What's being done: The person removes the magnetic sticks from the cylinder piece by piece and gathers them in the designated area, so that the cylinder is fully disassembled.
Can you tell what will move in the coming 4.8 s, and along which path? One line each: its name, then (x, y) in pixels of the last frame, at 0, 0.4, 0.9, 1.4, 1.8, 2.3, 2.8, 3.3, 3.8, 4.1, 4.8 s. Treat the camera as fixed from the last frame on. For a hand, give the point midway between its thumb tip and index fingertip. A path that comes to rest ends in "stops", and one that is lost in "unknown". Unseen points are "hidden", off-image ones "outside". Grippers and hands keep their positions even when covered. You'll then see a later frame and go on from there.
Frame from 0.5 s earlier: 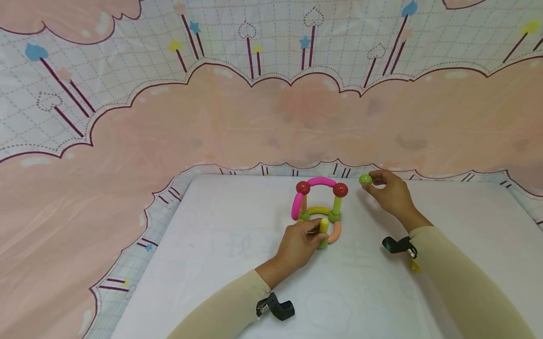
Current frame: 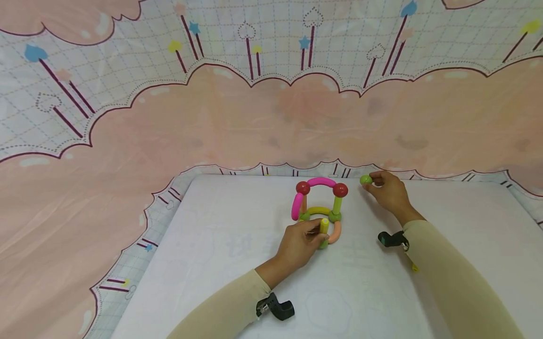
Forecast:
left hand: (321, 229) (321, 229) (321, 230) (321, 229) (321, 229) (321, 229) (321, 229) (320, 229) (320, 228) (319, 231) (316, 240)
right hand: (361, 181) (361, 184) (360, 186) (364, 179) (364, 179) (349, 198) (327, 219) (315, 226) stops

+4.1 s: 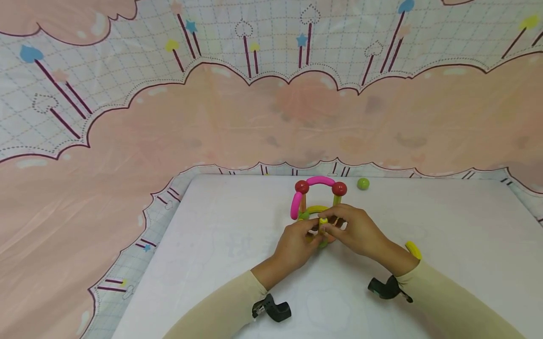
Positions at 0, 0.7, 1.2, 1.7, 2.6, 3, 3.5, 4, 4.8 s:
straight yellow magnetic stick: (323, 227) (322, 229) (322, 229) (324, 228) (336, 226) (349, 222) (363, 223) (377, 227) (408, 231)
right hand: (315, 225) (315, 225) (315, 225) (317, 223) (337, 219) (353, 222) (371, 228) (385, 230) (416, 234)

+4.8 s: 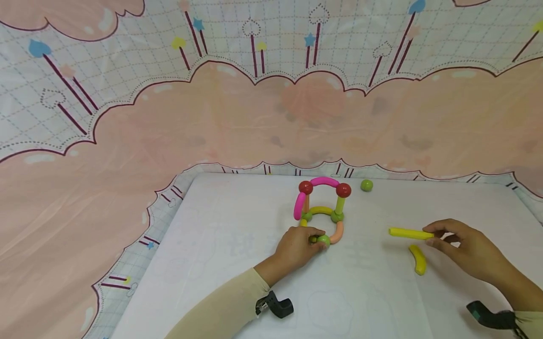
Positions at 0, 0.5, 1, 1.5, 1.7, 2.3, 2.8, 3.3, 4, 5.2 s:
straight yellow magnetic stick: (411, 234) (427, 239) (446, 248) (459, 256) (462, 259) (461, 266) stops
left hand: (321, 240) (320, 241) (320, 241) (320, 241) (320, 241) (320, 241) (320, 240) (320, 241) (309, 248) (299, 225)
right hand: (420, 237) (433, 242) (454, 250) (469, 254) (473, 258) (471, 266) (467, 267) (446, 252) (385, 235) (334, 237)

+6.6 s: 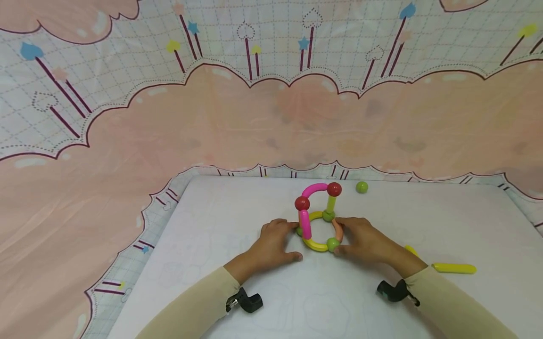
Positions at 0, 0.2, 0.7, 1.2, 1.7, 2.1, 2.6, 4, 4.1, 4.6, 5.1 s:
curved pink magnetic stick: (305, 224) (310, 227) (324, 232) (325, 232) (325, 230) (328, 233) (329, 234) (350, 233) (354, 234) (371, 237) (386, 241)
left hand: (295, 240) (295, 243) (299, 254) (296, 229) (312, 222) stops
right hand: (329, 236) (330, 235) (335, 233) (329, 225) (320, 230) (319, 228) (318, 237) (339, 237) (342, 237) (360, 240) (374, 242)

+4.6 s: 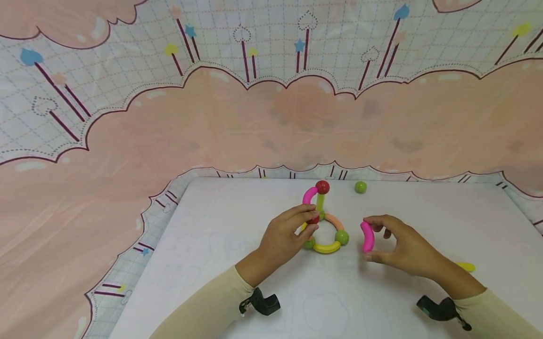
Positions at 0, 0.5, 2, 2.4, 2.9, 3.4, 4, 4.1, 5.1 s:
curved pink magnetic stick: (369, 236) (384, 240) (404, 256) (404, 257) (404, 258) (403, 256) hidden hidden hidden
right hand: (358, 240) (372, 242) (394, 260) (394, 262) (393, 262) (381, 246) (346, 245) (342, 246) (339, 238)

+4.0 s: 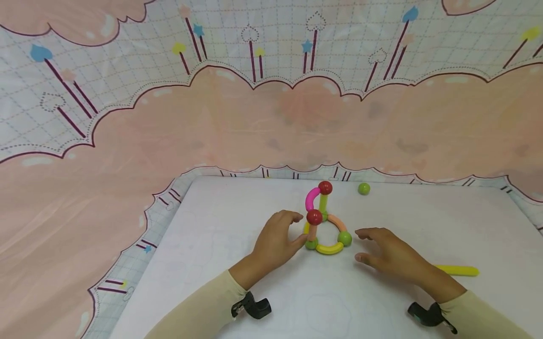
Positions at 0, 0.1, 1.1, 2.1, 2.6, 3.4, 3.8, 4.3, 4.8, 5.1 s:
curved pink magnetic stick: (311, 197) (311, 197) (311, 204) (311, 208) stops
left hand: (300, 227) (299, 233) (309, 252) (306, 212) (310, 212) stops
right hand: (349, 247) (346, 248) (343, 239) (313, 204) stops

